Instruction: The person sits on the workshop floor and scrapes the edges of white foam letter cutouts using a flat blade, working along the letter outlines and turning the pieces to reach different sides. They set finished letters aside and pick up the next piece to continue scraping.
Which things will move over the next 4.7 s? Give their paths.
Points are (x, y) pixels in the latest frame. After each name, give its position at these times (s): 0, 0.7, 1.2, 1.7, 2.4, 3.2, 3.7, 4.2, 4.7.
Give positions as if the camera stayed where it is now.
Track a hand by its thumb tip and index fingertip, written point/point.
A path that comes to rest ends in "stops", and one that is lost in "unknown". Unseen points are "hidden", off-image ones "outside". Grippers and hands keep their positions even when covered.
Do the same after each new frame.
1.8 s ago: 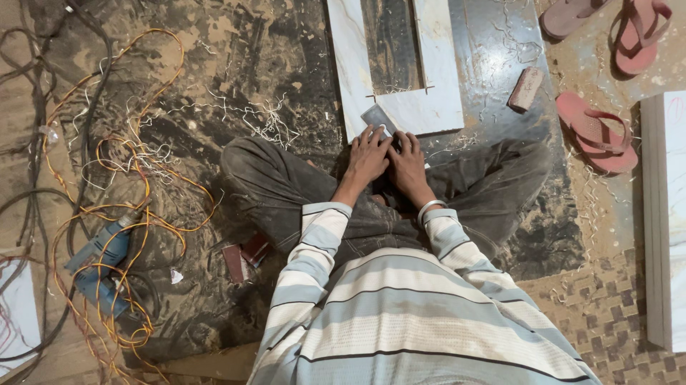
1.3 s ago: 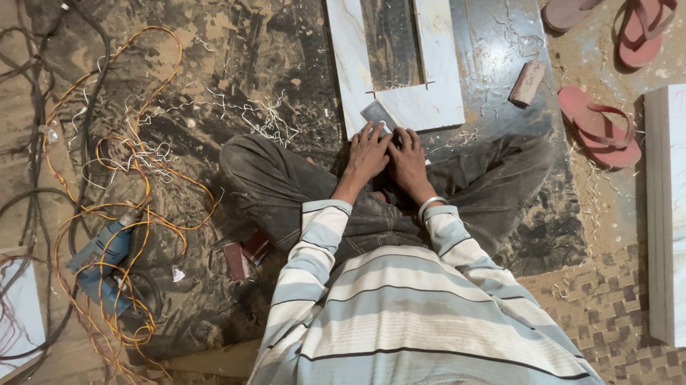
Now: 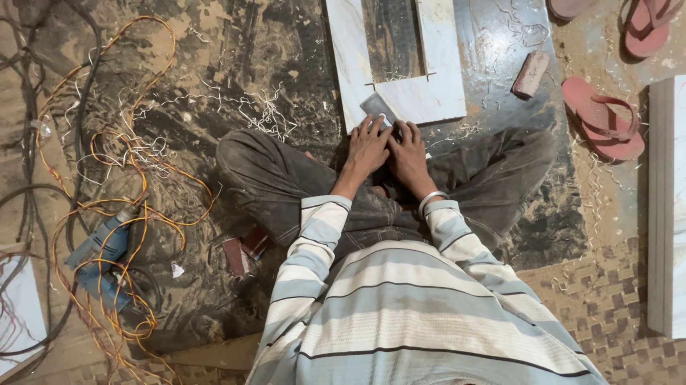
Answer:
flat slotted metal blade: (381, 112) (381, 111) (381, 113) (382, 113) (386, 113) (394, 117) (427, 107) (421, 109) (411, 110)
right hand: (391, 153)/(385, 129) (391, 152)/(386, 129) (391, 152)/(385, 128) (388, 151)/(384, 127) (396, 144)/(395, 120) (403, 131)/(408, 125) (419, 126)/(424, 118) (414, 127)/(421, 120) (408, 127)/(414, 120)

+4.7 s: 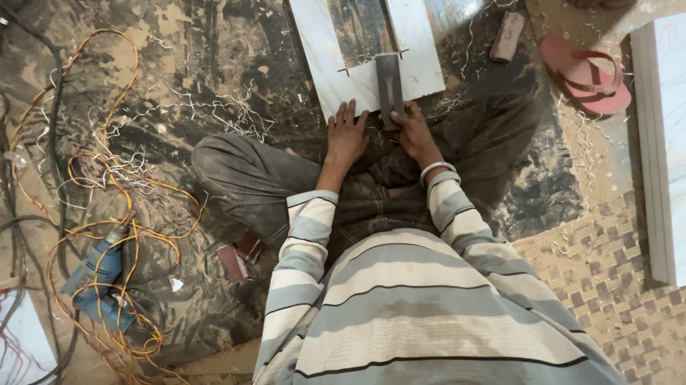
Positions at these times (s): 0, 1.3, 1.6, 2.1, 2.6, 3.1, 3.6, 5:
flat slotted metal blade: (390, 90) (394, 92) (395, 92) (395, 93) (400, 94) (398, 91) (404, 97) (421, 76)
right hand: (389, 108)/(395, 100) (389, 108)/(391, 100) (389, 108)/(390, 101) (388, 111)/(388, 103) (392, 111)/(392, 102) (398, 114)/(395, 109) (405, 128)/(403, 123) (426, 97)/(426, 95)

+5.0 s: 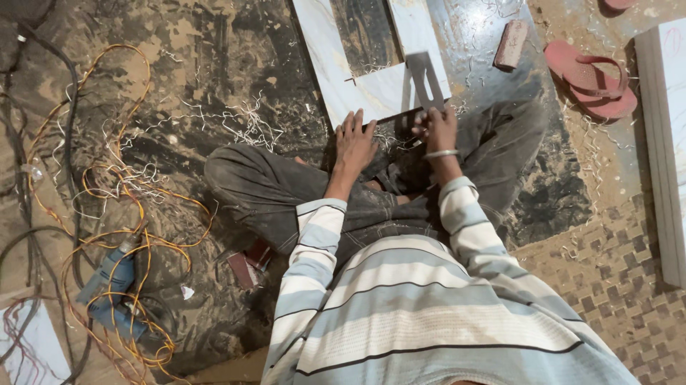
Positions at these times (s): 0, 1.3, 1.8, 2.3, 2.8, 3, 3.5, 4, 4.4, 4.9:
flat slotted metal blade: (426, 82) (423, 73) (421, 77) (416, 68) (416, 68) (418, 69) (418, 68) (421, 72) (433, 73) (436, 77)
left hand: (377, 142)/(375, 118) (378, 151)/(374, 127) (379, 150)/(375, 129) (370, 135)/(367, 112) (371, 152)/(367, 130) (376, 155)/(373, 133) (375, 152)/(369, 135) (372, 143)/(370, 141) (360, 129)/(360, 123) (332, 115)/(333, 110)
right hand: (431, 103)/(431, 101) (428, 97)/(426, 95) (425, 106)/(420, 107) (418, 96)/(417, 95) (419, 96)/(415, 94) (422, 92)/(417, 90) (421, 89)/(415, 93) (428, 89)/(425, 100) (449, 89)/(447, 99) (448, 93)/(447, 99)

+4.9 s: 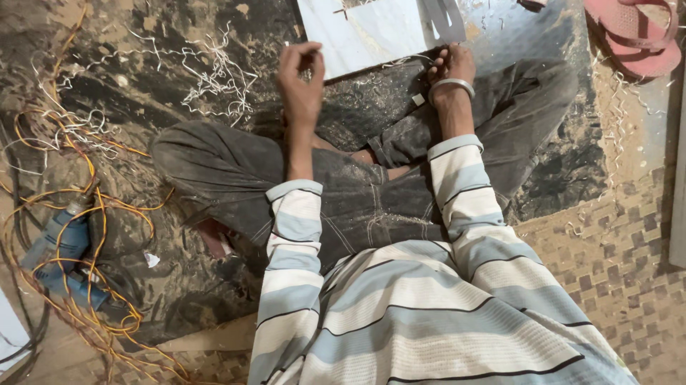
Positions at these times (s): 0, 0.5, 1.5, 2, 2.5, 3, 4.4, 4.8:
flat slotted metal blade: (444, 17) (446, 16) (452, 35) (459, 7) (452, 58) (425, 83) (434, 84) (429, 86)
left hand: (319, 57)/(319, 49) (119, 81)/(101, 88) (393, 78)/(394, 79) (312, 59)/(310, 70) (371, 71)/(371, 75) (416, 229)/(395, 200) unknown
right hand: (457, 39)/(454, 46) (462, 33)/(458, 39) (480, 27)/(481, 39) (474, 26)/(477, 33) (480, 53)/(487, 47) (453, 63)/(460, 59) (467, 66)/(475, 57) (464, 80)/(470, 77)

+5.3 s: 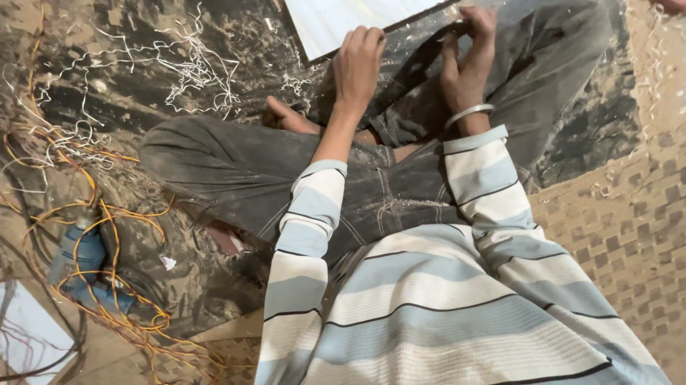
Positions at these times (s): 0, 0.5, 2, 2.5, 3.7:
flat slotted metal blade: (429, 56) (427, 61) (436, 39) (430, 38) (482, 32)
left hand: (378, 43)/(379, 40) (385, 58)/(378, 41) (378, 37)/(371, 31) (379, 30)/(373, 30) (380, 42)/(376, 38)
right hand: (453, 37)/(467, 13) (433, 30)/(470, 16) (427, 45)/(478, 17) (422, 41)/(464, 8) (480, 27)/(547, 4)

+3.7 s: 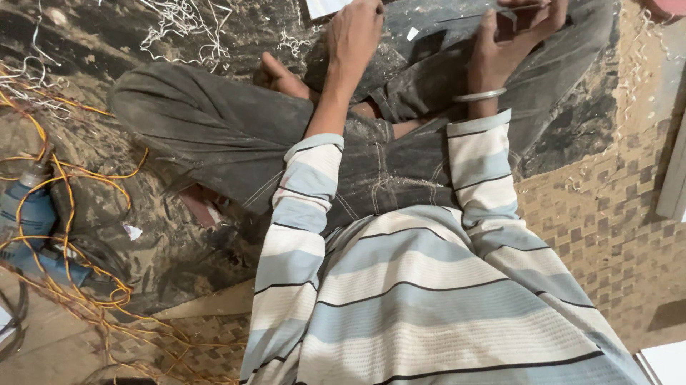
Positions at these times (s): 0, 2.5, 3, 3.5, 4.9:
flat slotted metal blade: (488, 15) (427, 30) (470, 45) (433, 35) (459, 26)
right hand: (486, 10)/outside (413, 29)/(450, 3) (444, 40)/(484, 41) (429, 32)/(480, 10) (462, 16)/(512, 5)

